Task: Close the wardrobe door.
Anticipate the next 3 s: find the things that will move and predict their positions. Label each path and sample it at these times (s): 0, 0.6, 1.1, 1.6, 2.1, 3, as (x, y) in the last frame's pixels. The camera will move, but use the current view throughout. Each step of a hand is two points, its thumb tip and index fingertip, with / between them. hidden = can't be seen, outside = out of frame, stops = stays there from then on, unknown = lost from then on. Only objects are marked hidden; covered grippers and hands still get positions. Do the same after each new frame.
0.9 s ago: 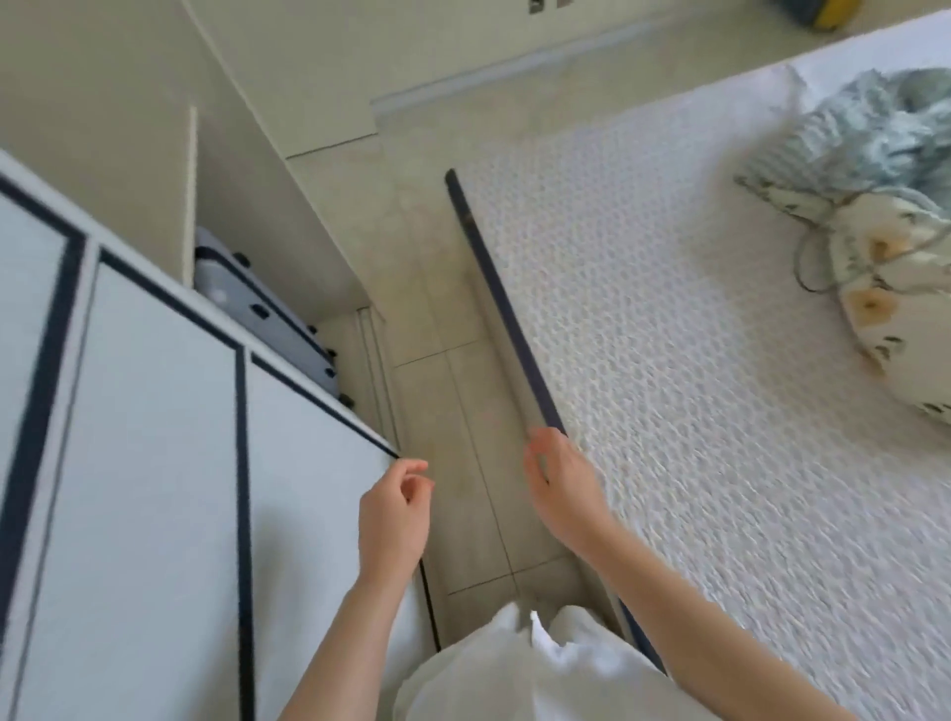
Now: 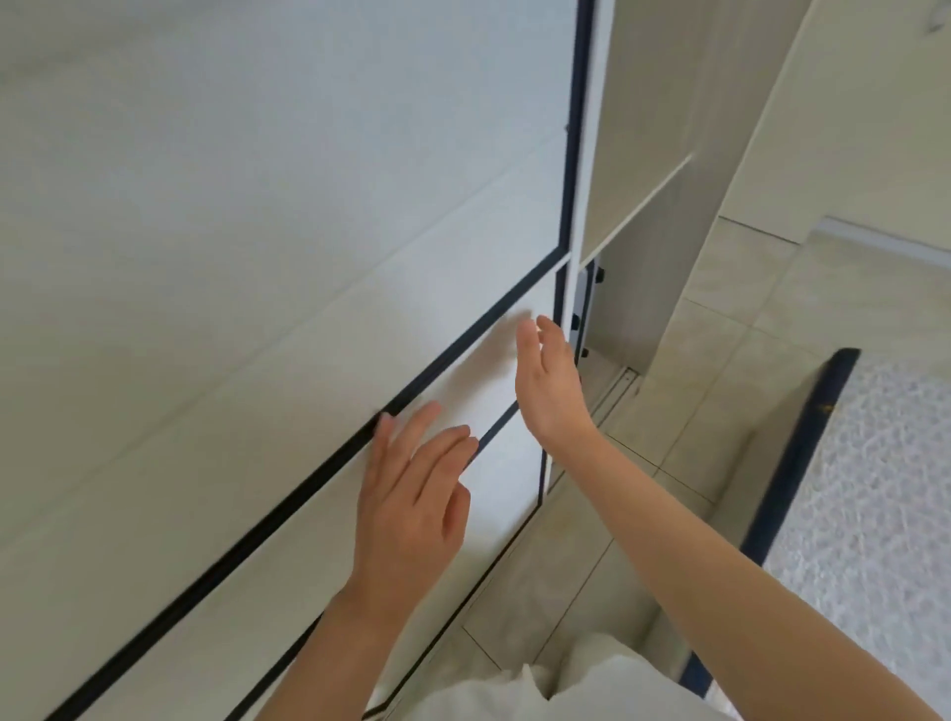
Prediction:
white sliding wardrobe door with black trim: (305, 372) (305, 370) (355, 319) (433, 259) (495, 229) (520, 183)
left hand: (438, 462)/(468, 442) (426, 421)/(417, 360) (482, 355)/(512, 289) (584, 274)/(611, 210) (654, 206)/(671, 150) (710, 145)/(727, 95)
right hand: (525, 319)/(537, 313) (488, 297)/(533, 294) (558, 238)/(592, 238) (643, 169)/(663, 170) (697, 124)/(708, 128) (749, 73)/(754, 79)

